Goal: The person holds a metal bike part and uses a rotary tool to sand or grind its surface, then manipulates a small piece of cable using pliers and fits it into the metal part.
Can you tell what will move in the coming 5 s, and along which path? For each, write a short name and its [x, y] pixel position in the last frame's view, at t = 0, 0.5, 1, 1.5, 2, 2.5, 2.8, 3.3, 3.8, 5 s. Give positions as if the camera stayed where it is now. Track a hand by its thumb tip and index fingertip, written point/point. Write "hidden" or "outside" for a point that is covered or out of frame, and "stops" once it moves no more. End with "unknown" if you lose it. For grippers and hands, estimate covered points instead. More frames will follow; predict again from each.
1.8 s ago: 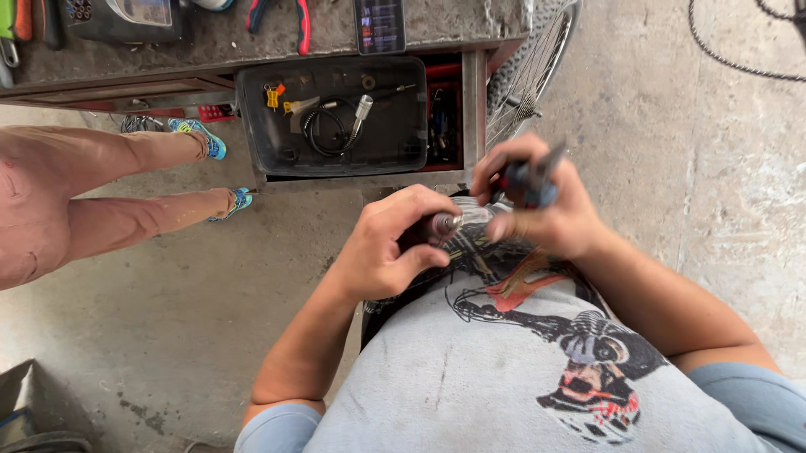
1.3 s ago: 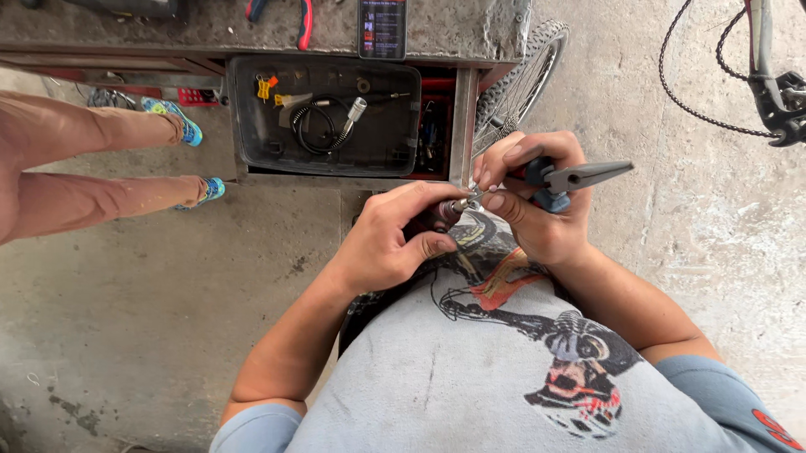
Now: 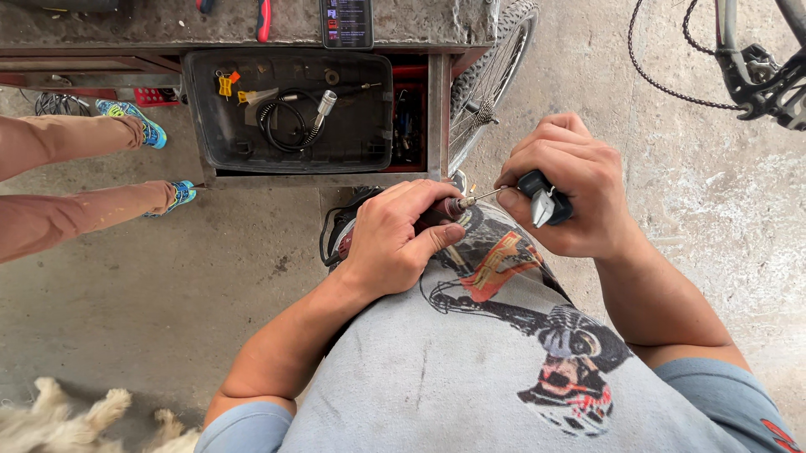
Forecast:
maroon rotary tool: [442, 211] [349, 189] [382, 149] [546, 189] [523, 161] [504, 110] [513, 99] [501, 132] [508, 142] [532, 159]
needle-nose pliers with red and blue handles: [543, 201] [468, 10] outside outside outside outside outside outside outside hidden
combination pliers with red and blue handles: [247, 10] [247, 10] [247, 10] [247, 10] [247, 10] [247, 10] [247, 10] [247, 10] [290, 32] [452, 185]
small silver metal bike part: hidden outside outside outside outside outside outside outside outside [459, 147]
left hand: [466, 225]/[461, 198] [357, 179]/[363, 143] [336, 137]/[341, 98] [360, 164]/[355, 156] [340, 116]/[336, 106] [371, 137]/[371, 129] [401, 115]/[397, 101] [289, 3]/outside [309, 61]/[309, 34] [466, 209]/[444, 182]
right hand: [495, 187]/[505, 191] [463, 48]/outside [415, 209]/[393, 122] [556, 209]/[541, 191] [518, 187]/[524, 161] [487, 154]/[518, 111] [486, 135]/[517, 107] [483, 164]/[506, 133] [493, 177]/[513, 136] [496, 173]/[514, 151]

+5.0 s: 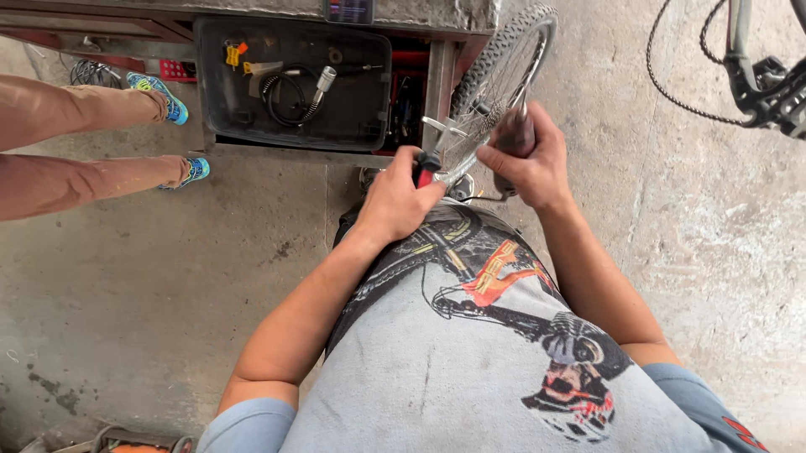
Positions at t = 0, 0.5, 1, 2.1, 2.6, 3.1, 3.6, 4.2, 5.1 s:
maroon rotary tool: [511, 141] [486, 158] [480, 169] [538, 207] [552, 175] [560, 164] [546, 150] [529, 158] [480, 197]
combination pliers with red and blue handles: [428, 161] [420, 175] [410, 175] [424, 164] [420, 163] [416, 163] [413, 157] [416, 158] [421, 150]
small silver metal bike part: [443, 127] [445, 145] [441, 152] [434, 148] [428, 142] [427, 144] [426, 141] [429, 140] [433, 137]
left hand: [442, 187]/[425, 161] [424, 208]/[431, 155] [414, 205]/[422, 158] [431, 195]/[408, 146] [427, 192]/[415, 147] [419, 193]/[414, 151] [420, 187]/[415, 148] [418, 184]/[415, 143] [424, 176]/[416, 156]
right hand: [474, 153]/[493, 132] [459, 155]/[468, 142] [448, 161]/[463, 151] [539, 220]/[528, 184] [560, 229]/[553, 151] [603, 188]/[579, 148] [565, 206]/[552, 146] [544, 214]/[535, 152] [488, 225]/[488, 182]

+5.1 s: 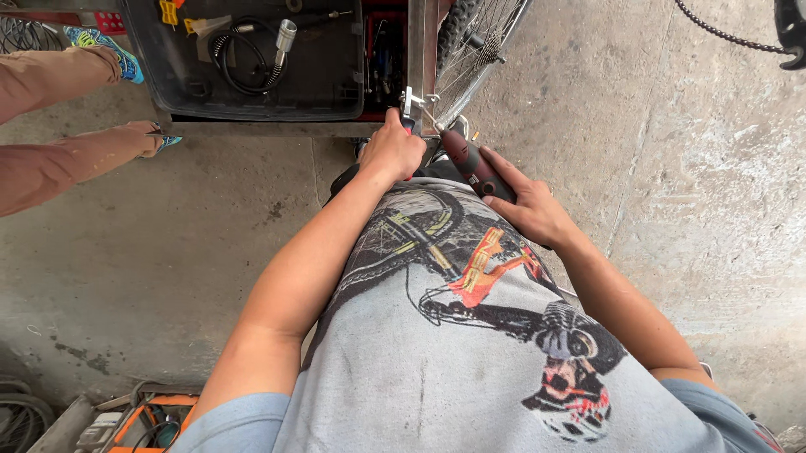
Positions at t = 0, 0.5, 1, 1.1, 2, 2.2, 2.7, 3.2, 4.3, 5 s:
maroon rotary tool: [476, 169] [479, 157] [485, 151] [485, 151] [486, 154] [484, 156] [484, 159] stops
left hand: [412, 146]/[402, 120] [413, 146]/[404, 127] [412, 143]/[404, 127] [413, 143]/[404, 127] [412, 143]/[405, 131] [411, 142]/[404, 129] [415, 145]/[405, 131] [423, 148]/[406, 129] [424, 149]/[403, 124] [427, 161]/[392, 118]
right hand: [485, 201]/[484, 150] [492, 189]/[485, 139] [498, 185]/[489, 133] [500, 184]/[490, 133] [497, 184]/[487, 137] [497, 185]/[485, 139] [495, 189]/[482, 143] [487, 201]/[485, 146] [482, 202]/[482, 149] [485, 203]/[490, 140]

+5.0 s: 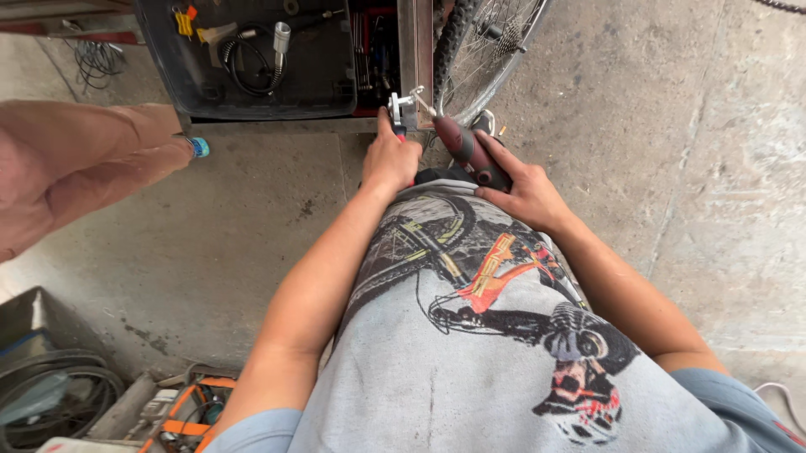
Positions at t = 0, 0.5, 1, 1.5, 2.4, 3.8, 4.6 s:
maroon rotary tool: [470, 152] [475, 164] [468, 163] [461, 168] [461, 170] [456, 170] [451, 168]
combination pliers with red and blue handles: [398, 127] [393, 149] [400, 153] stops
small silver metal bike part: [407, 99] [397, 117] [400, 121] stops
left hand: [414, 153]/[382, 111] [405, 166]/[375, 127] [417, 168]/[392, 138] [419, 167]/[404, 144] [420, 176]/[407, 154] stops
right hand: [473, 194]/[478, 129] [483, 200]/[477, 142] [478, 198]/[471, 144] [477, 205]/[469, 154] [472, 206]/[465, 154] [465, 208]/[459, 151] [459, 205]/[451, 144]

